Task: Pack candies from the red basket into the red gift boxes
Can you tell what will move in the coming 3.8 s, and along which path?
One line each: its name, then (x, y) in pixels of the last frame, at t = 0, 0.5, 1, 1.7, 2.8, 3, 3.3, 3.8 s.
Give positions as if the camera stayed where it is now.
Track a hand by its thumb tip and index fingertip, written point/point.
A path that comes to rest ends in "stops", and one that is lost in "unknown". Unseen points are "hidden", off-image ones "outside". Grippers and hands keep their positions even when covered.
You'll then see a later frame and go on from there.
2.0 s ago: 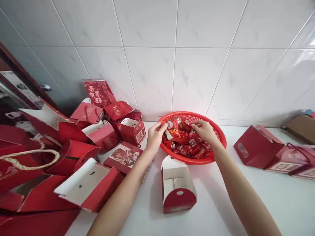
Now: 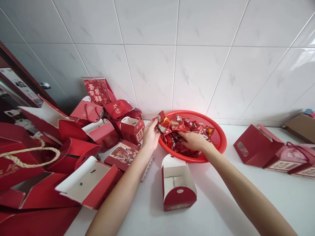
bunch of red candy packets: (165, 123) (165, 123) (166, 123) (168, 125) (176, 127) (174, 125) (169, 121) (163, 120)
left hand: (159, 118)/(158, 119) (160, 118)/(159, 120) (162, 118)/(159, 120) (167, 120)/(167, 121) (177, 127)/(176, 133) (171, 122)/(171, 127) (165, 119)/(164, 120) (160, 118)/(160, 119)
right hand: (183, 142)/(177, 134) (182, 146)/(184, 143) (185, 139)/(182, 134) (190, 121)/(191, 116) (180, 127)/(180, 123) (187, 119)/(184, 118) (186, 127)/(185, 129) (205, 125)/(204, 122)

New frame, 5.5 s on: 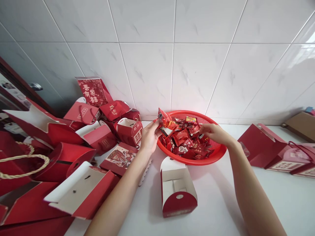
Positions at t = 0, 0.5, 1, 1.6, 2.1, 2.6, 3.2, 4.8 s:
right hand: (207, 135)/(200, 135) (208, 147)/(189, 140) (205, 145)/(186, 131) (183, 151)/(167, 137) (202, 139)/(195, 138) (200, 144)/(194, 142) (199, 144)/(191, 145) unknown

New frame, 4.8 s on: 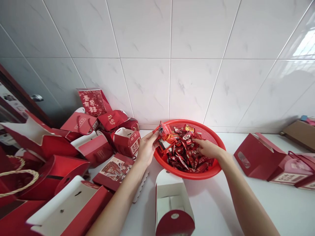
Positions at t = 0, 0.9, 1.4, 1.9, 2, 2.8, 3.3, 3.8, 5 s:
bunch of red candy packets: (166, 136) (167, 136) (167, 136) (169, 136) (168, 135) (172, 140) (173, 143) (173, 142) (179, 145)
small red candy with white label: hidden (197, 140) (193, 140) (190, 139) (191, 139) (210, 192) (209, 191) (214, 186) (190, 146)
left hand: (162, 132)/(161, 133) (162, 133)/(163, 132) (163, 133)/(163, 133) (164, 133)/(163, 133) (164, 133)/(163, 132) (170, 134)/(169, 135) (171, 136)/(170, 136) (170, 136)/(170, 136) (174, 142)/(176, 146)

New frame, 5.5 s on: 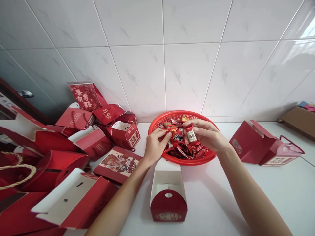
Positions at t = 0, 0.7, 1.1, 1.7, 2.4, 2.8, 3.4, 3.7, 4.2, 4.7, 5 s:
bunch of red candy packets: (176, 136) (175, 136) (175, 136) (175, 136) (173, 135) (173, 133) (170, 135) (167, 133) (170, 136) (173, 138) (171, 136)
small red candy with white label: (191, 136) (192, 132) (194, 130) (197, 126) (193, 131) (192, 132) (186, 132) (178, 133) (178, 131) (180, 129) (194, 130)
left hand: (171, 133)/(173, 135) (170, 133)/(173, 134) (170, 132)/(173, 134) (170, 132)/(172, 136) (168, 130)/(168, 137) (168, 128)/(169, 132) (162, 131)/(171, 127) (163, 132)/(172, 128) (163, 130)/(170, 123) (166, 132)/(175, 130) (164, 130)/(170, 127)
right hand: (192, 129)/(185, 126) (188, 125)/(183, 124) (189, 124)/(184, 122) (192, 126)/(193, 123) (189, 119)/(192, 125) (189, 120)/(191, 127) (186, 128)/(188, 128) (180, 135)/(180, 126) (182, 131)/(183, 126) (184, 130)/(184, 125) (194, 131)/(197, 128)

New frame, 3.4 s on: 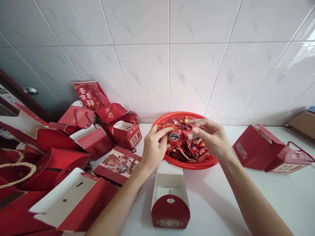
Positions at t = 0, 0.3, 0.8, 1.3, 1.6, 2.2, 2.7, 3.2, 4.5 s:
small red candy with white label: (191, 134) (182, 135) (183, 133) (184, 132) (199, 133) hidden hidden hidden hidden
red candy packet with dotted white edge: hidden hidden hidden hidden hidden hidden hidden (201, 140) (201, 131)
left hand: (165, 132)/(175, 128) (166, 133)/(175, 129) (166, 131)/(173, 125) (169, 133)/(178, 132) (167, 131)/(173, 128) (169, 133)/(173, 131) (170, 133)/(174, 131) (170, 134)/(174, 132) (168, 129)/(168, 123)
right hand: (191, 130)/(193, 131) (185, 137)/(184, 128) (186, 134)/(187, 128) (188, 132)/(189, 127) (199, 134)/(201, 131) (200, 144)/(190, 139) (195, 145)/(189, 141) (206, 140)/(202, 133) (204, 135)/(201, 133)

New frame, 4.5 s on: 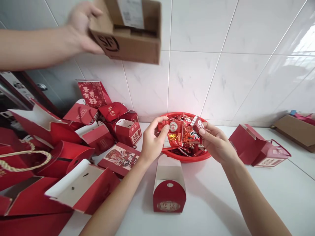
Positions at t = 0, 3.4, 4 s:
bunch of red candy packets: (172, 133) (181, 205) (173, 189)
red candy packet with dotted white edge: (196, 127) (177, 192) (181, 168)
right hand: (199, 129)/(196, 128) (185, 192)/(181, 188) (183, 167)/(187, 173)

